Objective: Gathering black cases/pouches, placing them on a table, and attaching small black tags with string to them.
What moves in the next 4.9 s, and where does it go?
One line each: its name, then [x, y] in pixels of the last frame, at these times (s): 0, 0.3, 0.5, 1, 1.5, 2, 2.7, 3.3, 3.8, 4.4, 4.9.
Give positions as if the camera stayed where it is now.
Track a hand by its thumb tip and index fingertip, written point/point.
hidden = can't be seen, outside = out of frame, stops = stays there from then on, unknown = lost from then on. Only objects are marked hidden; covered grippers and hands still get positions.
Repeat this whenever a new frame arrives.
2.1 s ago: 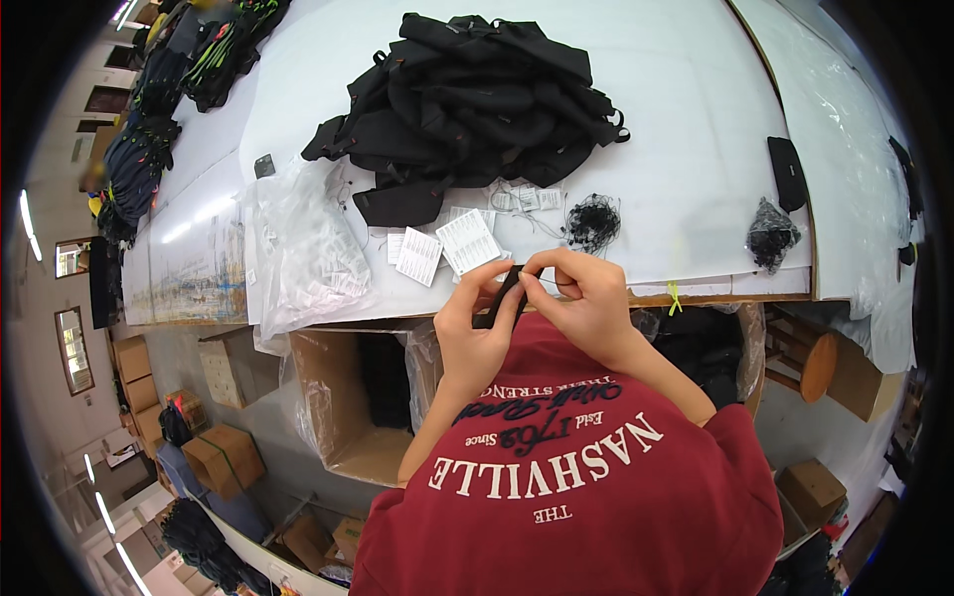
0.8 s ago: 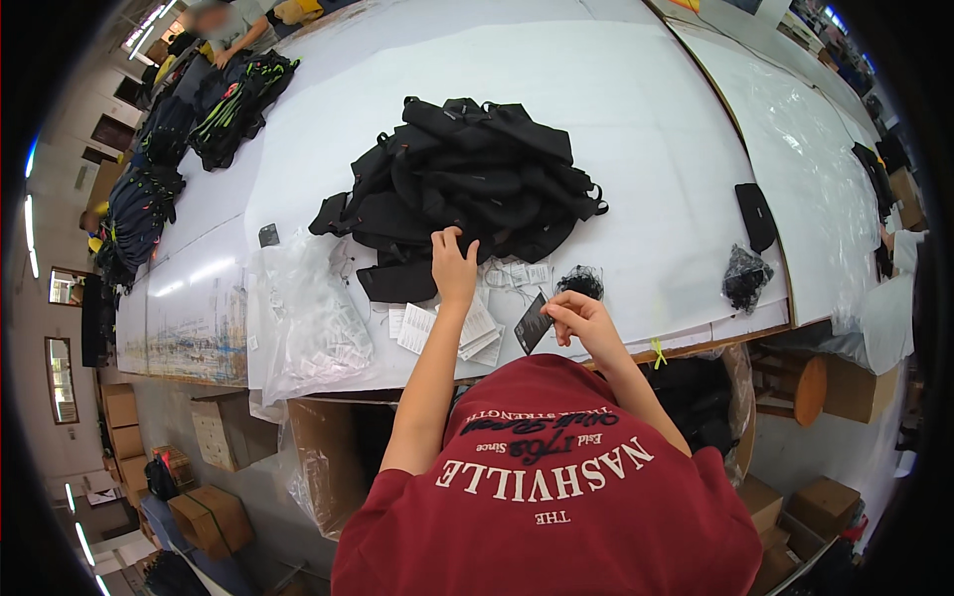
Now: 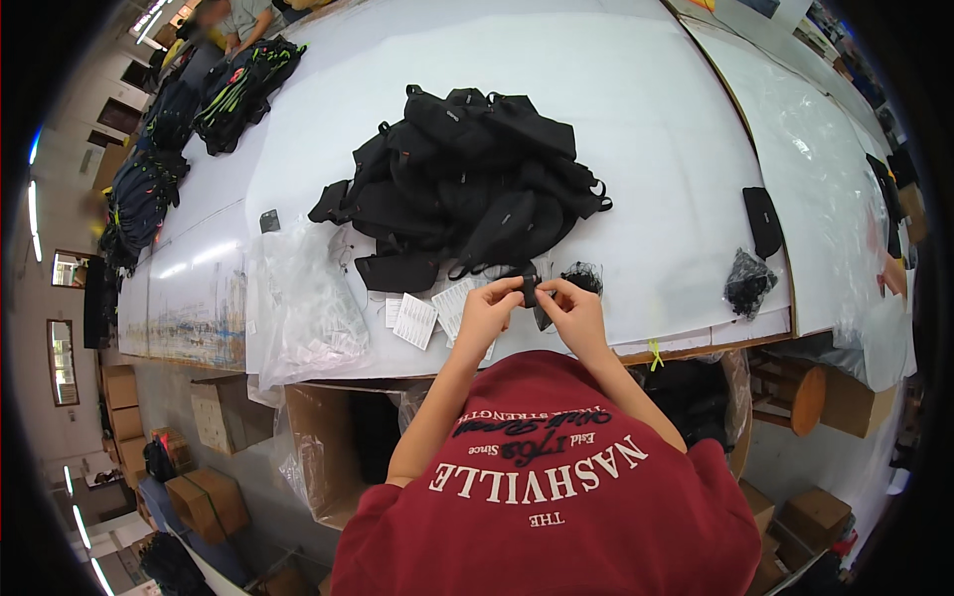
black hang tag with string: [543, 314] [542, 321] [542, 326] [556, 289] [556, 286] [558, 280] [498, 320] [592, 312] [584, 322] [576, 332] [599, 346]
black zippered pouch: hidden hidden hidden hidden hidden hidden hidden [542, 347] [537, 378] [544, 368] [515, 359]
left hand: [520, 293]/[525, 280] [518, 302]/[520, 294] [508, 292]/[506, 293] [537, 310]/[536, 308] [542, 307]/[539, 308] [545, 306]/[541, 304] [520, 333]/[534, 317] [515, 356]/[512, 340] [515, 393]/[517, 380] [513, 387]/[530, 375] [482, 376]/[501, 358]
right hand: [539, 294]/[541, 293] [533, 313]/[532, 306] [538, 307]/[538, 299] [561, 299]/[560, 299] [560, 290]/[557, 303] [555, 292]/[562, 308] [552, 275]/[555, 294] [680, 266]/[667, 287] [563, 349]/[543, 355] [580, 274]/[583, 266] [610, 402]/[580, 375]

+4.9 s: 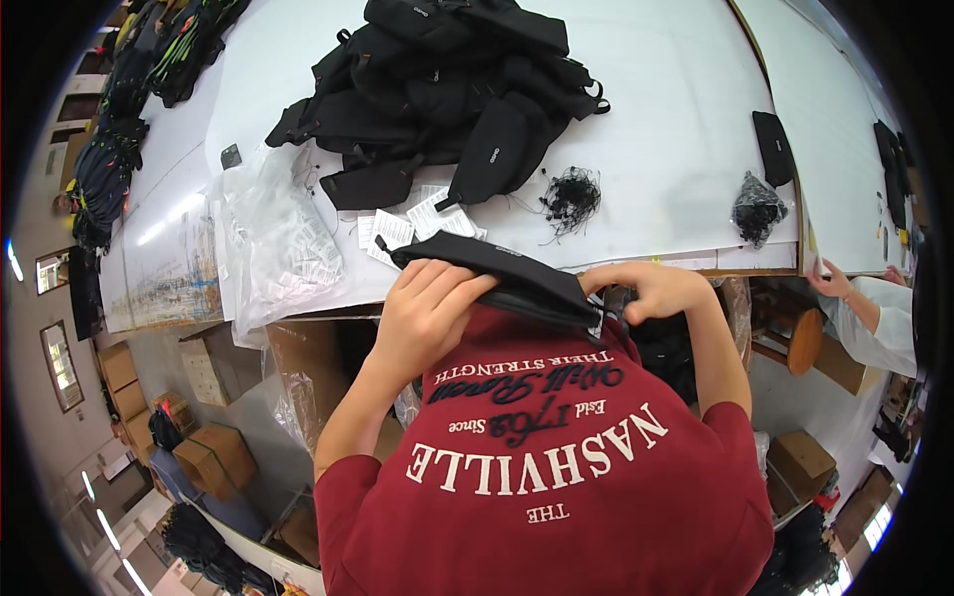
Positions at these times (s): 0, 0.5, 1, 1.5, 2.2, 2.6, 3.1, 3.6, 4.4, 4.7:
black hang tag with string: [601, 265] [619, 275] [686, 181] [666, 184] [646, 190] [667, 177] [761, 227] [778, 269] [750, 283] [752, 285]
black zippered pouch: [504, 280] [490, 284] [535, 263] [558, 265] [567, 271] [569, 260] [591, 296] [583, 313] stops
left hand: [466, 302]/[487, 281] [461, 310]/[468, 303] [509, 307]/[504, 295] [528, 296]/[524, 283] [542, 307]/[536, 292] [540, 295]/[541, 280] [541, 318]/[550, 303] [531, 333]/[539, 315] [557, 316]/[545, 322] [555, 317]/[543, 323]
right hand: [615, 332]/[579, 297] [603, 298]/[600, 280] [678, 180]/[683, 178] [681, 180]/[655, 182] [656, 178]/[638, 204] [688, 159]/[678, 175] [736, 182]/[747, 216] [763, 219]/[767, 267] [719, 231]/[733, 292] [728, 235]/[734, 296]

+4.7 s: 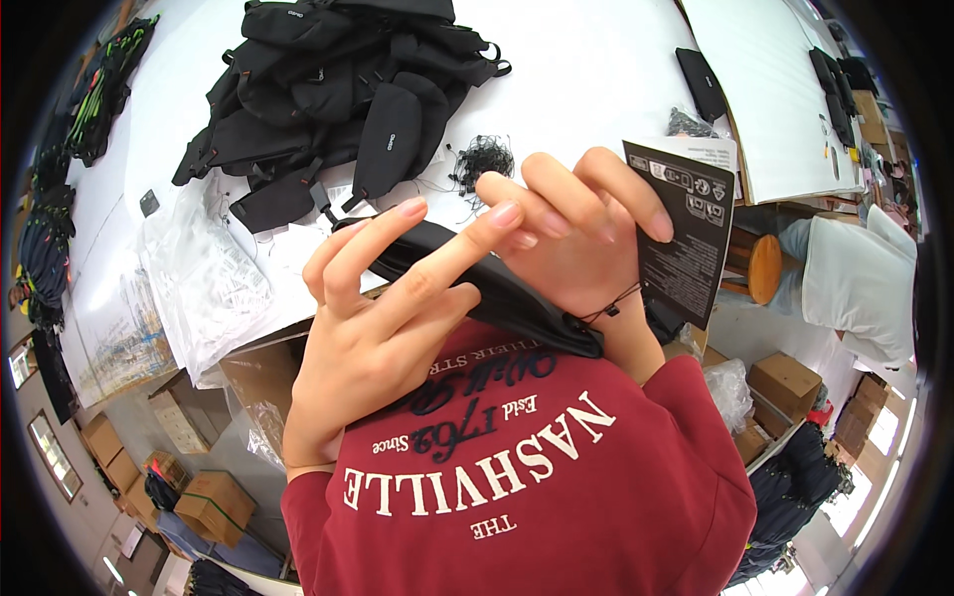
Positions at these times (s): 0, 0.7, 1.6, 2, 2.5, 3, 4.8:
black hang tag with string: [684, 231] [692, 238] [688, 231] [586, 270] [575, 271] [582, 265] [381, 276]
black zippered pouch: [489, 291] [481, 290] [475, 286] [434, 248] [449, 242] [454, 239] hidden
left hand: [457, 309]/[443, 318] [453, 310]/[448, 306] [455, 320]/[448, 320] [472, 305]/[425, 217] [446, 317]/[452, 289] [424, 295]/[455, 278] [497, 208]/[506, 160]
right hand: [640, 177]/[665, 248] [675, 144]/[675, 252] [662, 137]/[661, 240] [564, 180]/[574, 289] [535, 179]/[565, 299] [544, 174]/[570, 290] [414, 265]/[473, 263]

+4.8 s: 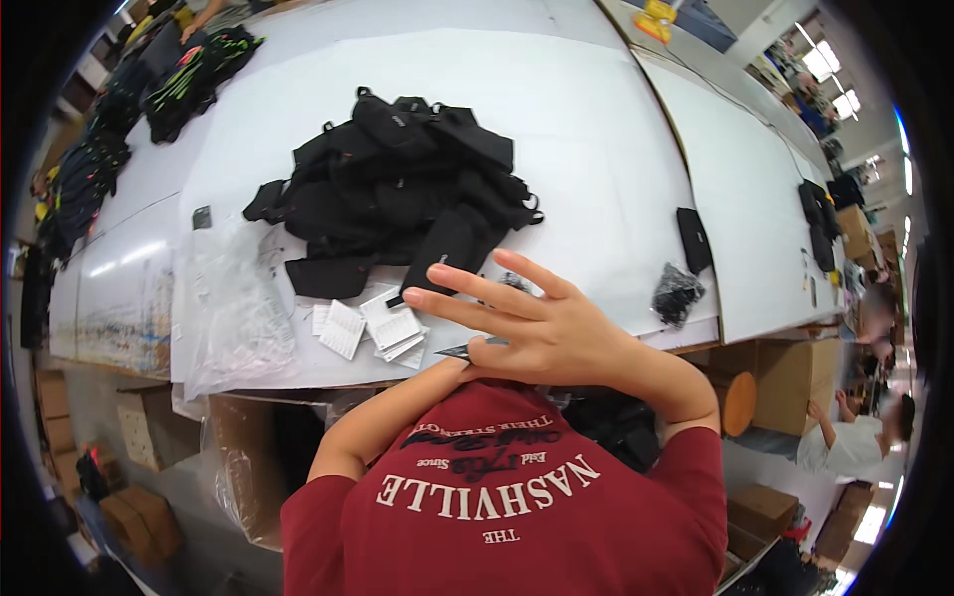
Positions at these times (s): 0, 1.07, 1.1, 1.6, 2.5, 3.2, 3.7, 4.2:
black hang tag with string: [455, 352] [536, 276] [542, 267] [515, 307] [584, 307] [551, 258] [557, 258] hidden
black zippered pouch: hidden [494, 291] [497, 290] [505, 353] [439, 313] [474, 352] [477, 339] [485, 351]
left hand: [522, 330]/[535, 294] [455, 296]/[466, 306] [457, 296]/[465, 305] [475, 344]/[476, 340] [418, 320]/[416, 317] [465, 363]/[457, 353] [458, 355]/[450, 343] [467, 351]/[467, 341]
right hand: [479, 350]/[522, 354] [563, 312]/[560, 220] [560, 318]/[556, 228] [534, 348]/[511, 275] [589, 325]/[571, 307] [550, 262]/[539, 266] [564, 251]/[560, 264] [482, 348]/[492, 339]

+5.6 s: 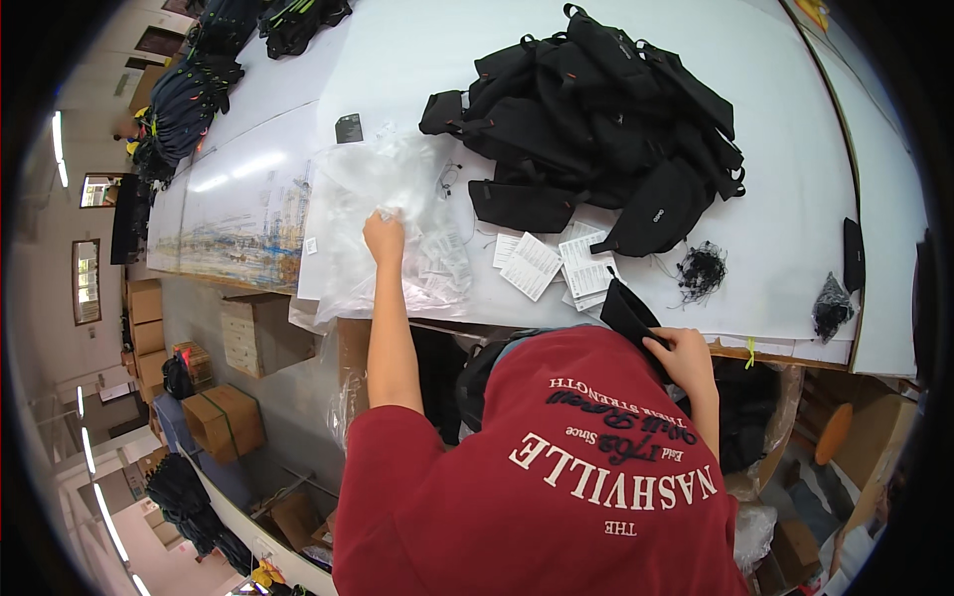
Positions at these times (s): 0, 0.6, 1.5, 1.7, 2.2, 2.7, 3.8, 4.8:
black zippered pouch: [632, 317] [642, 322] [728, 316] [733, 305] [712, 272] [683, 287] [723, 318] [739, 288]
handful of small white packets: [388, 213] [538, 182] [825, 278] stops
left hand: [395, 212]/[390, 213] [481, 159]/[475, 178] [737, 235]/[717, 234] [753, 280]/[730, 275] [696, 270]/[674, 241] [659, 266]/[668, 251] [707, 307]/[708, 273] [732, 302]/[720, 269]
right hand: [648, 341]/[651, 333] [656, 351]/[656, 340] [738, 337]/[736, 327] [734, 316]/[733, 308] [733, 303]/[730, 284] [774, 280]/[754, 284] [742, 351]/[742, 324] [751, 305]/[754, 305]

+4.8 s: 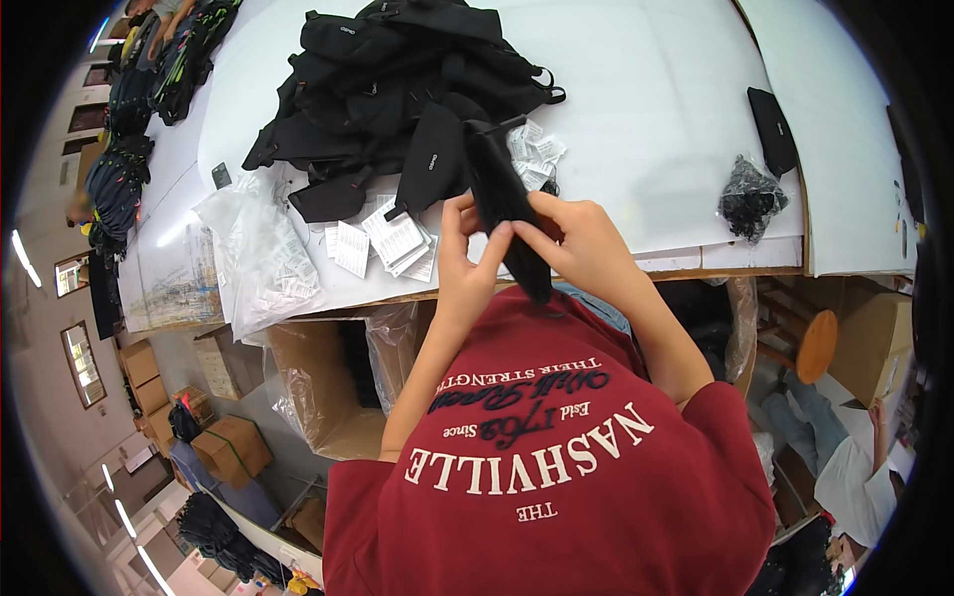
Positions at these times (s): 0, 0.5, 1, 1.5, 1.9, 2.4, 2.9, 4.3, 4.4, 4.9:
black zippered pouch: [507, 209] [502, 216] [500, 225] [519, 231] [478, 202] [508, 217] [529, 227] [518, 245] [542, 232] [622, 134]
left hand: [503, 228]/[477, 195] [476, 213]/[488, 192] [506, 241]/[507, 215] [521, 232]/[519, 211] [474, 200]/[482, 188] [516, 226]/[495, 195] [532, 232]/[519, 197] [453, 233]/[461, 219] [447, 218]/[464, 211] [491, 253]/[485, 243]
right hand: [526, 223]/[541, 222] [526, 240]/[525, 227] [551, 238]/[553, 201] [564, 179]/[571, 169] [531, 278]/[527, 266] [536, 209]/[517, 168] [550, 176]/[545, 133] [576, 226]/[568, 204] [590, 207]/[584, 186] [590, 208]/[584, 193]

